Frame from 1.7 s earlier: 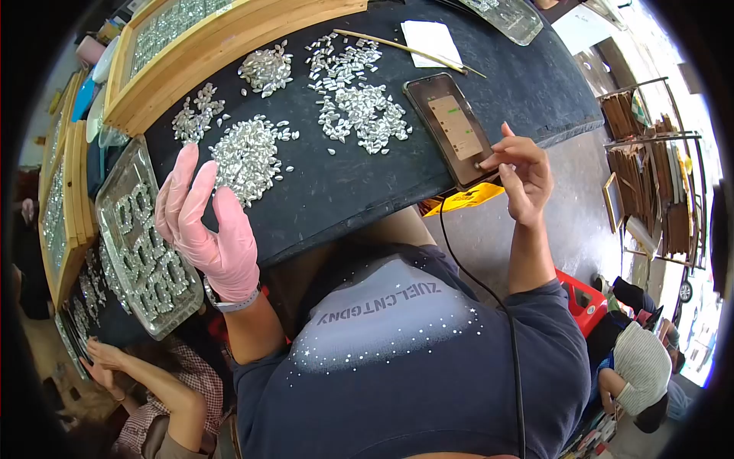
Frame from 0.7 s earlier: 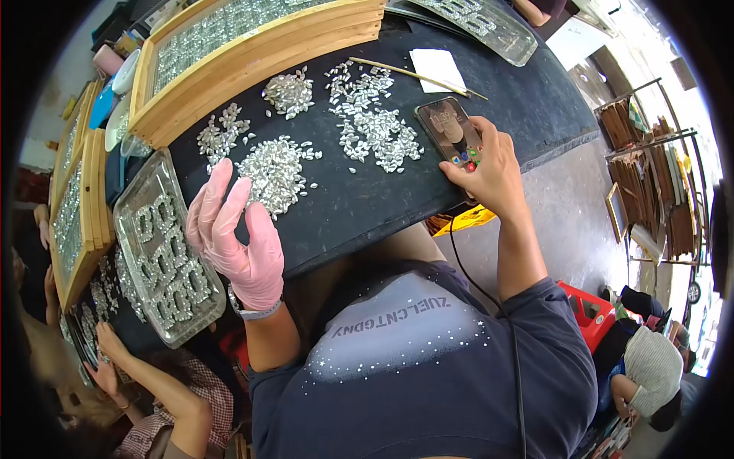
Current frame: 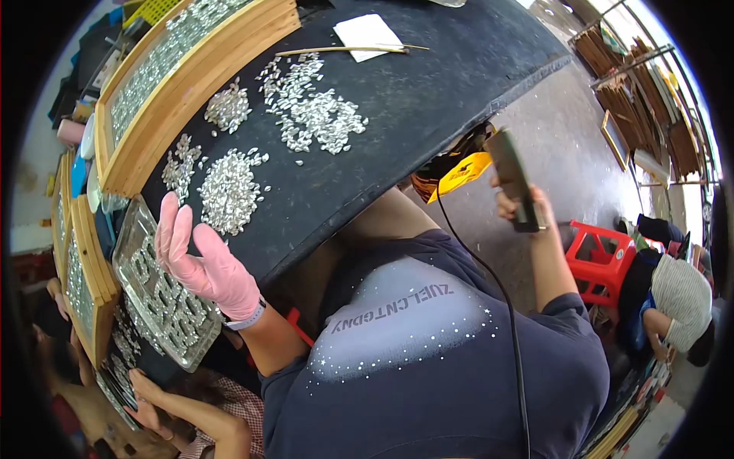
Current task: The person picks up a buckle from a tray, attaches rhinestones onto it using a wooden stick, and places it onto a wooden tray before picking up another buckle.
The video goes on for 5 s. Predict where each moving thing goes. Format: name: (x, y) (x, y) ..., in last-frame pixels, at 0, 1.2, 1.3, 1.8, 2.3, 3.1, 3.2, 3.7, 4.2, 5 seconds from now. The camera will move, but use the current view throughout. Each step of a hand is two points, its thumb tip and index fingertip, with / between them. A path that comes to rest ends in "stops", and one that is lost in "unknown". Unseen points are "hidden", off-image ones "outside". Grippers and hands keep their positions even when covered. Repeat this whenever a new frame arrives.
long wooden stick: (342, 49) (342, 49) (342, 49) (335, 52) (351, 35) outside outside (306, 11) (298, 18) (285, 28)
rectangular rhinestone buckle: (135, 265) (135, 265) (135, 265) (135, 265) (135, 265) (135, 265) (136, 271) (125, 277) (120, 265) (189, 246)
left hand: (199, 225)/(187, 209) (189, 225)/(173, 216) (189, 225)/(173, 216) (208, 217)/(194, 204) (179, 272)/(154, 253) (128, 273)/(121, 271) (127, 273)/(121, 270) (118, 278)/(119, 274) (109, 276)/(111, 256) (174, 261)/(171, 237)
right hand: (537, 191)/(502, 162) (456, 171)/(453, 171) (449, 176)/(438, 174) (351, 51)/(343, 41) (376, 49)/(362, 41) (260, 28)/(258, 30) (258, 29)/(256, 31) (246, 37)/(238, 47) (240, 68)/(242, 51) (239, 77)/(230, 58)

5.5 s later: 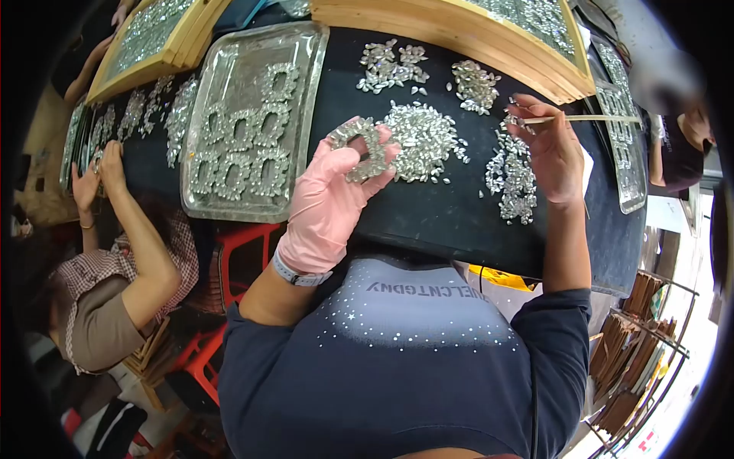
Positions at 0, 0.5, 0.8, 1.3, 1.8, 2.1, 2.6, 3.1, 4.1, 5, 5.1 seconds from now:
long wooden stick: (579, 118) (502, 120) (384, 119) (406, 97) (539, 69) (554, 104) (563, 106) (555, 108) (561, 113) (525, 147) (524, 147)
rectangular rhinestone buckle: (358, 149) (344, 158) (314, 155) (314, 158) (389, 164) (449, 145) (405, 125) (453, 154) (413, 159) (409, 187) (413, 192)
left hand: (353, 153)/(359, 126) (338, 164)/(345, 132) (310, 164)/(308, 123) (308, 168)/(307, 128) (381, 165)/(382, 130) (455, 142)/(458, 129) (400, 118)/(412, 110) (459, 150)/(459, 137) (405, 148)/(421, 133) (403, 184)/(414, 157) (408, 194)/(421, 165)
right hand: (553, 113)/(539, 107) (483, 111)/(461, 116) (411, 139)/(416, 134) (428, 125)/(432, 125) (525, 63)/(493, 71) (561, 93)/(525, 100) (569, 96)/(535, 102) (563, 95)/(527, 105) (543, 103)/(520, 115) (479, 147)/(473, 152) (476, 149)/(473, 152)

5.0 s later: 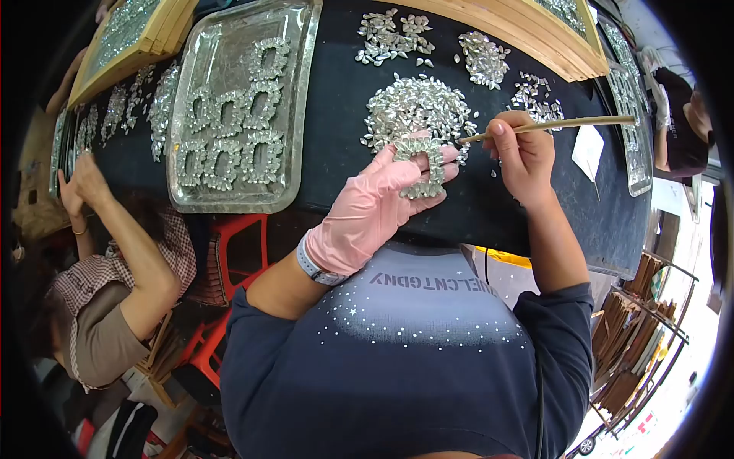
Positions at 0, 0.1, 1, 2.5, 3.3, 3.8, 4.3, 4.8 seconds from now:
long wooden stick: (546, 125) (544, 125) (548, 159) (561, 135) (564, 142) (540, 151) stops
rectangular rhinestone buckle: (419, 168) (423, 172) (433, 177) (437, 178) stops
left hand: (415, 165)/(425, 133) (421, 176)/(433, 143) (419, 192)/(446, 151) (423, 196)/(451, 153) (420, 201)/(451, 156) unknown
right hand: (496, 124)/(488, 129) (493, 126)/(488, 129) (488, 155)/(488, 150) (502, 125)/(499, 127) (510, 129)/(506, 131) (501, 150)/(484, 144) (508, 150)/(489, 145) (508, 150)/(489, 148)

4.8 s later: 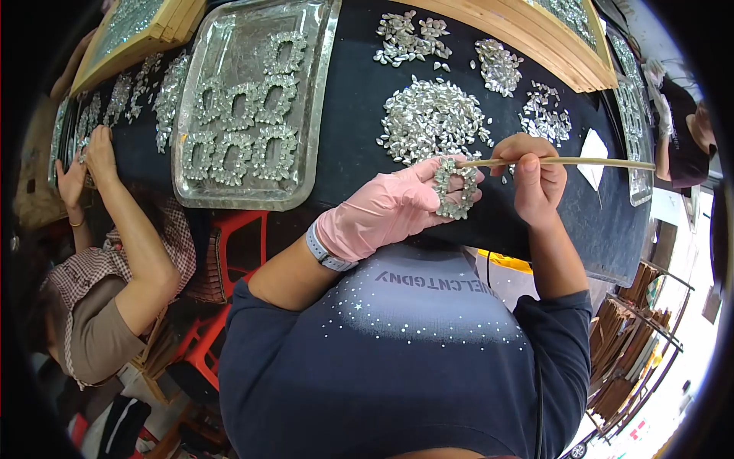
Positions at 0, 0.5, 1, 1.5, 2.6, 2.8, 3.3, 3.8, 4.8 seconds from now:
long wooden stick: (557, 161) (547, 142) (551, 149) (560, 129) (547, 127) (552, 130) (568, 147) (562, 157) (564, 152)
right hand: (526, 159)/(507, 156) (501, 134)/(492, 139) (499, 138)/(491, 143) (524, 119)/(512, 124) (508, 118)/(496, 128) (522, 119)/(507, 128) (533, 137)/(517, 140) (508, 142)/(504, 143) (513, 135)/(506, 137)

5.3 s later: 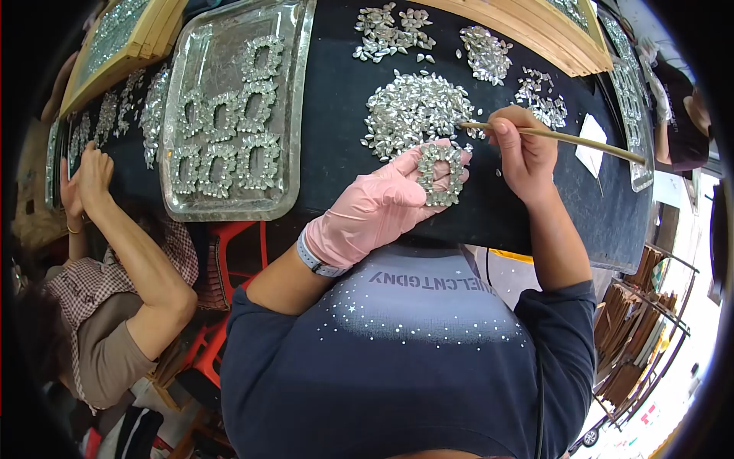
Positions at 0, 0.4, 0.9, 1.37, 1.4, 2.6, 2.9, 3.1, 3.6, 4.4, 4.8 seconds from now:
long wooden stick: (554, 135) (570, 169) (555, 208) (557, 203) (557, 203) (559, 194) (565, 179) (557, 182) (565, 147) (565, 132) (562, 123)
rectangular rhinestone buckle: (439, 173) (438, 171) (438, 169) (437, 170) (437, 170) (433, 163) (432, 161) (433, 162) (425, 154) stops
right hand: (501, 122)/(495, 123) (523, 154)/(513, 147) (491, 184)/(495, 166) (496, 183)/(497, 162) (499, 180)/(500, 161) (495, 172)/(494, 159) (500, 163)/(502, 158) (500, 168)/(493, 155) (512, 135)/(505, 142) (519, 119)/(508, 127) (520, 114)/(509, 125)

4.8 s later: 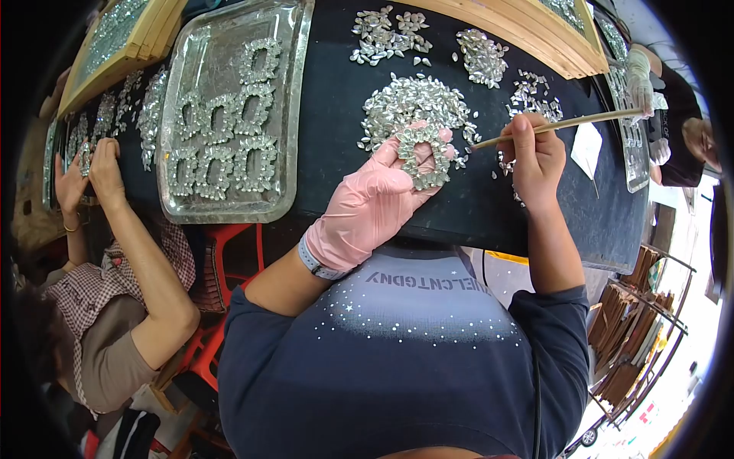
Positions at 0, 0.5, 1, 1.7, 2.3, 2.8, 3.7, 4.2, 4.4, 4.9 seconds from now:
long wooden stick: (557, 125) (559, 172) (557, 176) (556, 175) (563, 149) (557, 194) (559, 181) (547, 159) (561, 172) (552, 156)
rectangular rhinestone buckle: (423, 157) (424, 158) (425, 157) (425, 158) (424, 157) (424, 157) (425, 159) (422, 155) (422, 156) (404, 144)
right hand: (516, 117)/(505, 128) (517, 159)/(501, 157) (504, 169)/(491, 160) (500, 165)/(491, 159) (513, 140)/(503, 146) (502, 177)/(496, 167) (485, 173)/(488, 164) (486, 153)/(487, 157) (499, 160)/(499, 165) (495, 150)/(492, 153)

